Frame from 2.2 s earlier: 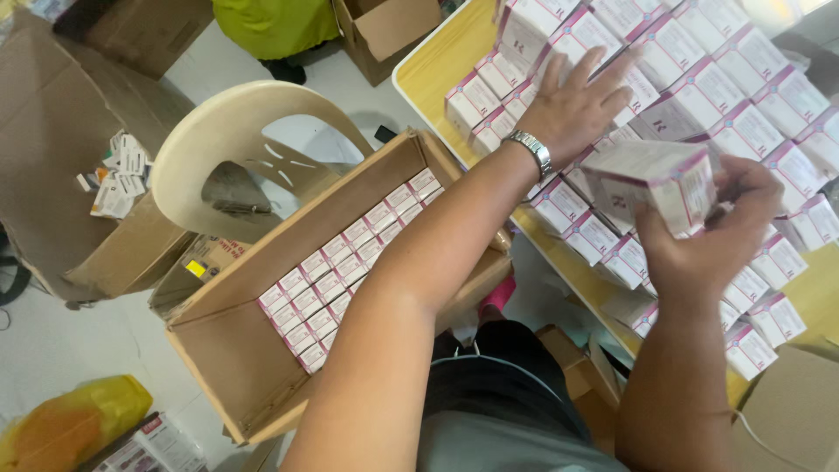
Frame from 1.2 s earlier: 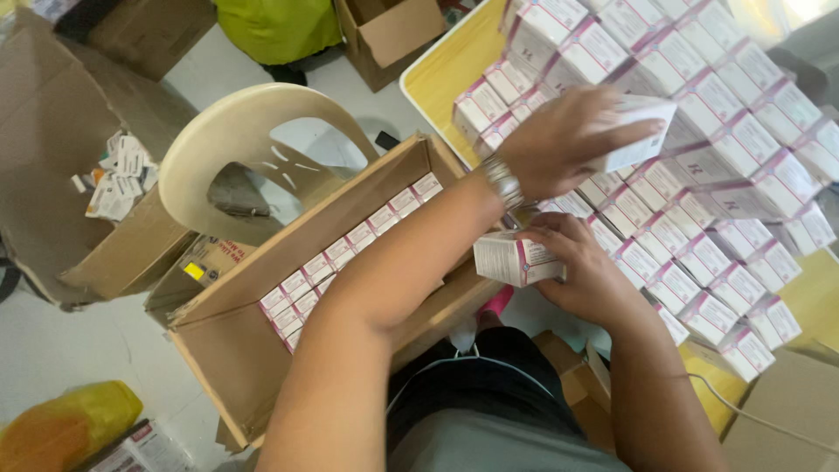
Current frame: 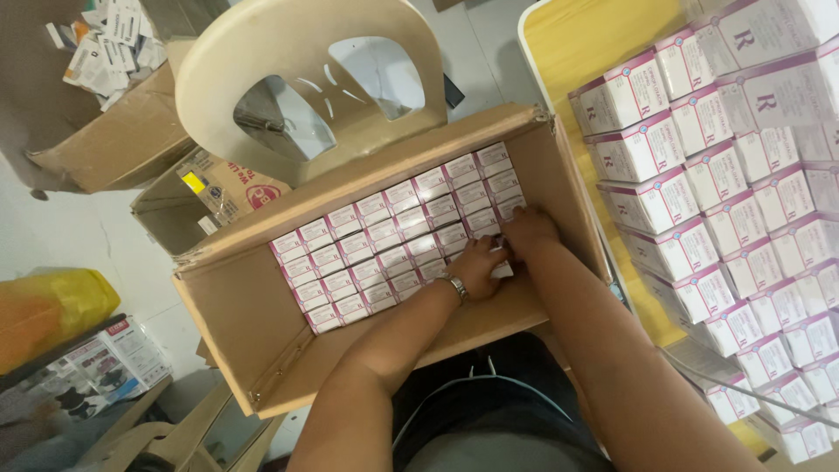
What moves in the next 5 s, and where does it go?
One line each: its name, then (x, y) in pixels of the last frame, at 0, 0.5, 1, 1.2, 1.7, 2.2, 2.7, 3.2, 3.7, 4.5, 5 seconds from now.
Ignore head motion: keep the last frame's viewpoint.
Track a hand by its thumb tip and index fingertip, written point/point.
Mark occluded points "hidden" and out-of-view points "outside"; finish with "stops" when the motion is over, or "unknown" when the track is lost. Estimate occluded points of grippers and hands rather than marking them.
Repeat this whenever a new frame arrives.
white and pink medicine box: (498, 260) (492, 245) (484, 260) (486, 261) (482, 255) (495, 255) hidden hidden hidden hidden hidden
white and pink medicine box: hidden hidden hidden hidden hidden hidden (775, 462) (775, 462) (775, 462) outside outside
white and pink medicine box: hidden hidden hidden hidden hidden hidden (815, 441) (815, 441) (815, 441) (816, 471) (798, 453)
left hand: (497, 284)/(510, 259) (497, 263)/(503, 224) (463, 253)/(472, 239) (455, 271)/(471, 245) (444, 279)/(469, 247) (462, 292)/(491, 264) (507, 259)/(519, 233) outside outside outside outside
right hand: (520, 252)/(512, 234) (502, 226)/(495, 210) (504, 278)/(485, 242) (492, 273)/(489, 245) (485, 287)/(494, 243) (504, 224)/(506, 214) (592, 321)/(600, 297) outside outside outside outside

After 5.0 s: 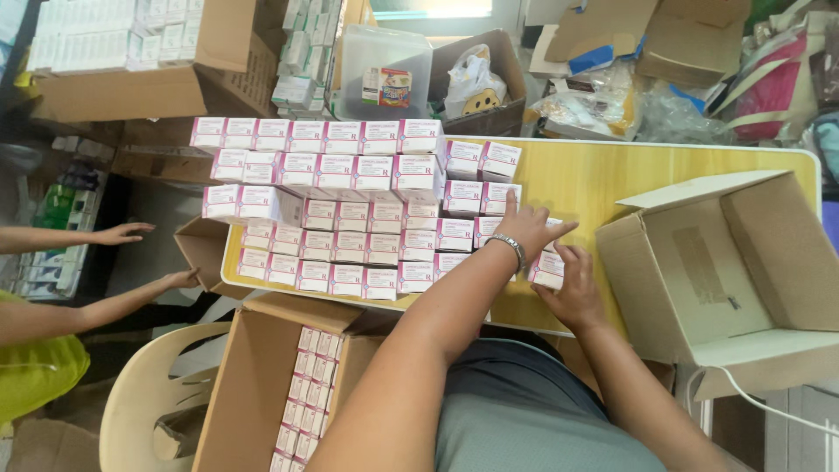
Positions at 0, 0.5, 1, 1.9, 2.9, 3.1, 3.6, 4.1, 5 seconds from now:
long open cardboard carton: (286, 400) (286, 400) (286, 400) (286, 400) (286, 400) (286, 400) (290, 446) (321, 446) (380, 436)
white and pink medicine box: (548, 270) (559, 263) (568, 252) (336, 267) (323, 354) (377, 397) outside stops
white and pink medicine box: (553, 232) (544, 220) (532, 228) (273, 331) (361, 357) outside stops
left hand: (543, 237)/(573, 224) (535, 240)/(557, 195) (516, 266)/(528, 233) (231, 400)/(185, 398) (311, 393)/(288, 377) (274, 418)/(243, 405) outside outside outside
right hand: (534, 287)/(558, 243) (541, 279)/(579, 239) (542, 274)/(572, 236) (325, 306)/(329, 271) (301, 373)/(288, 363) (257, 373)/(245, 367) (266, 350)/(274, 335) (345, 370)/(359, 357) (503, 421)/(520, 411)

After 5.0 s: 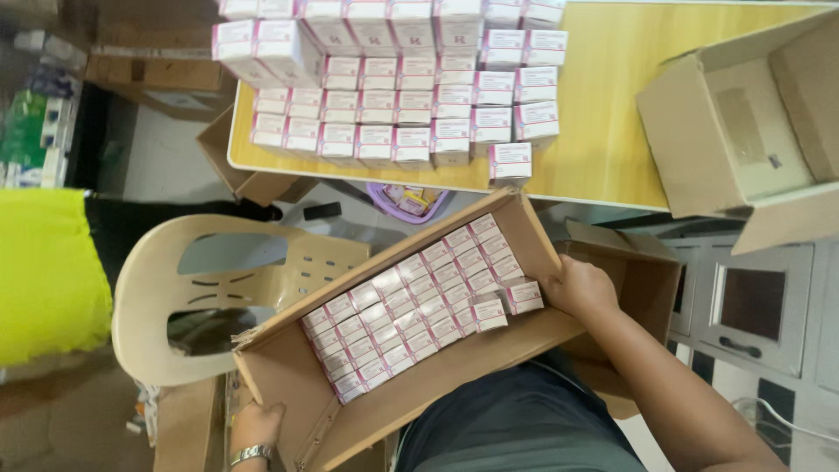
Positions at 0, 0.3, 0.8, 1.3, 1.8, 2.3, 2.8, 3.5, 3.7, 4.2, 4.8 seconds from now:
long open cardboard carton: (406, 328) (423, 319) (472, 287) (518, 305) (554, 324) (567, 326) (569, 337) (501, 387) (447, 375) (396, 319) (406, 298)
beige plastic chair: (216, 291) (216, 291) (216, 291) (216, 291) (216, 291) (216, 291) (216, 291) (216, 291) (216, 291) outside (530, 471)
left hand: (283, 403)/(271, 414) (285, 368)/(271, 373) (323, 284)/(303, 281) (370, 265)/(362, 249) (429, 243)/(425, 232) (469, 233)/(464, 223) (487, 223)/(480, 212) (453, 227)/(450, 218) (401, 233)/(402, 225) (308, 209)/(318, 194) (281, 207)/(310, 175)
right hand: (545, 278)/(561, 271) (581, 306)/(590, 299) (634, 353)/(652, 344) (663, 409)/(686, 412) (672, 447)/(691, 457) (660, 444)/(675, 453) (668, 471)/outside outside outside outside outside

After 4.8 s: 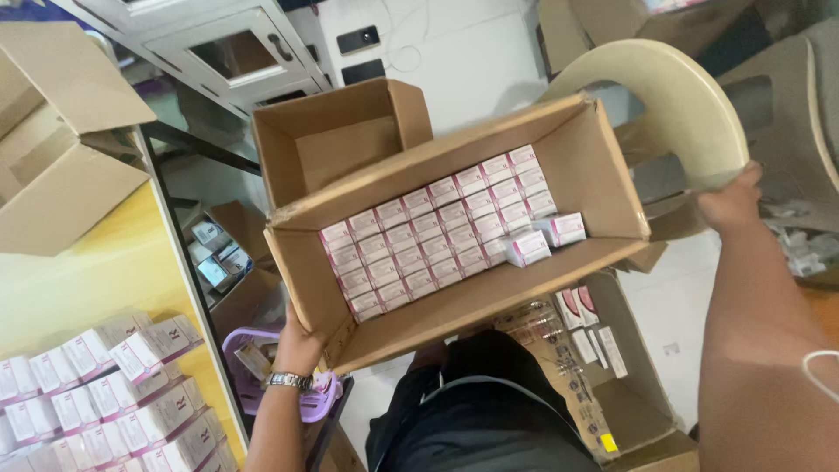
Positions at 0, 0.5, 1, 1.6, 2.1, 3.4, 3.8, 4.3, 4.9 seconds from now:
long open cardboard carton: (452, 236) (480, 209) (520, 164) (531, 185) (528, 198) (515, 261) (500, 205) (501, 165) (523, 153)
beige plastic chair: (662, 138) (681, 141) (731, 127) (729, 172) (715, 203) (707, 210) (683, 192) (676, 150) (612, 99)
left hand: (321, 333)/(298, 300) (348, 270)/(322, 239) (377, 197)/(353, 163) (373, 198)/(361, 171) (366, 196)/(359, 172) (376, 336)/(355, 318) (345, 246)/(332, 225) (342, 209)/(328, 186) (374, 237)/(355, 219)
right hand: (689, 197)/(749, 167) (686, 210)/(742, 185) (710, 216)/(762, 220) (758, 164)/(768, 178) (729, 200)/(737, 198) (723, 195)/(737, 189) (707, 181)/(712, 182) (693, 132)/(724, 130) (660, 92)/(682, 83)

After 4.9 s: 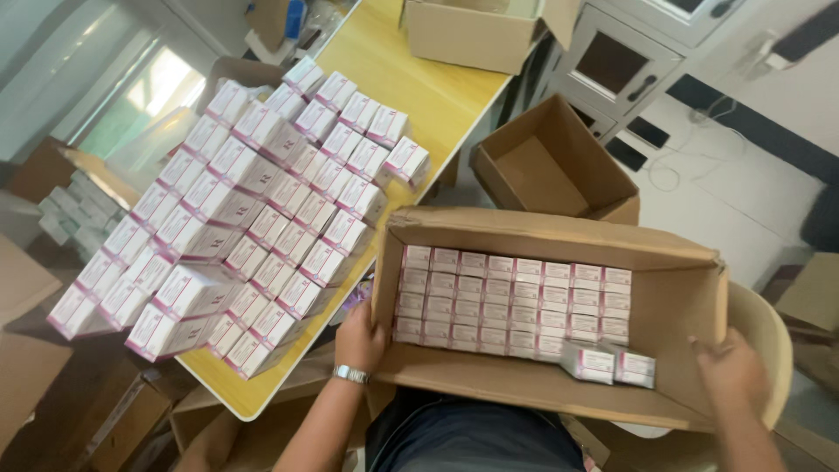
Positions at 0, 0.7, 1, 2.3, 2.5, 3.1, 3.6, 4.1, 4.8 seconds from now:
long open cardboard carton: (544, 317) (532, 227) (534, 241) (484, 233) stops
beige plastic chair: (747, 361) (747, 361) (747, 361) (628, 307) (618, 305) (587, 302) stops
white and pink medicine box: hidden (324, 232) (324, 232) (324, 232) (324, 232) (324, 232) (324, 232) (306, 235) (530, 178)
white and pink medicine box: hidden (297, 260) (297, 260) (297, 260) (297, 260) (297, 260) (292, 265) (307, 278) (476, 232)
left hand: (376, 322)/(370, 298) (417, 332)/(396, 321) (420, 333)/(386, 314) (350, 301)/(332, 294) (323, 283)/(311, 242) (329, 274)/(315, 244) (293, 307)/(254, 267) (283, 297)/(275, 275) (471, 233)/(464, 204)
right hand: (689, 342)/(711, 345) (680, 180)/(699, 169) (698, 222)/(726, 194) (646, 331)/(619, 316) (639, 325)/(613, 314) (678, 324)/(677, 308) (364, 258)/(351, 238) (300, 246)/(284, 230) (546, 186)/(530, 156)

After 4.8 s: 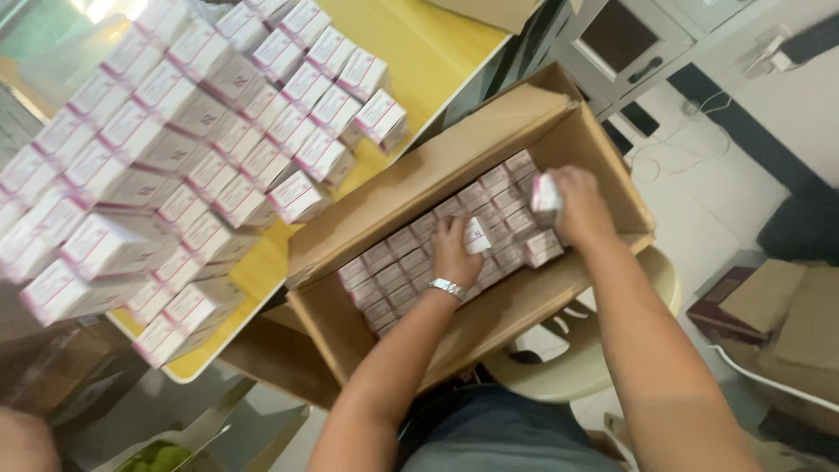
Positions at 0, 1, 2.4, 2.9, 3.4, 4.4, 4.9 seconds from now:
white and pink medicine box: (545, 194) (568, 187) hidden hidden hidden hidden hidden
white and pink medicine box: (298, 197) (298, 197) (524, 201) (523, 181) (456, 202) hidden hidden
white and pink medicine box: (381, 118) (381, 118) (558, 165) (546, 168) (476, 187) hidden hidden
white and pink medicine box: (324, 156) (324, 156) (324, 156) (324, 156) (306, 172) (450, 142) (571, 183)
white and pink medicine box: (203, 302) (203, 302) (203, 302) (203, 302) (203, 302) (200, 316) (489, 210)
left hand: (475, 251)/(470, 218) (373, 205)/(358, 178) (527, 217)/(519, 184) (534, 230)/(525, 195) (233, 306)/(186, 290) (223, 336)/(198, 310) (496, 245)/(503, 214)
right hand: (564, 207)/(551, 172) (438, 144)/(422, 128) (562, 190)/(548, 164) (561, 196)/(560, 161) (341, 176)/(304, 145) (472, 160)/(478, 121) (595, 194)/(582, 171)

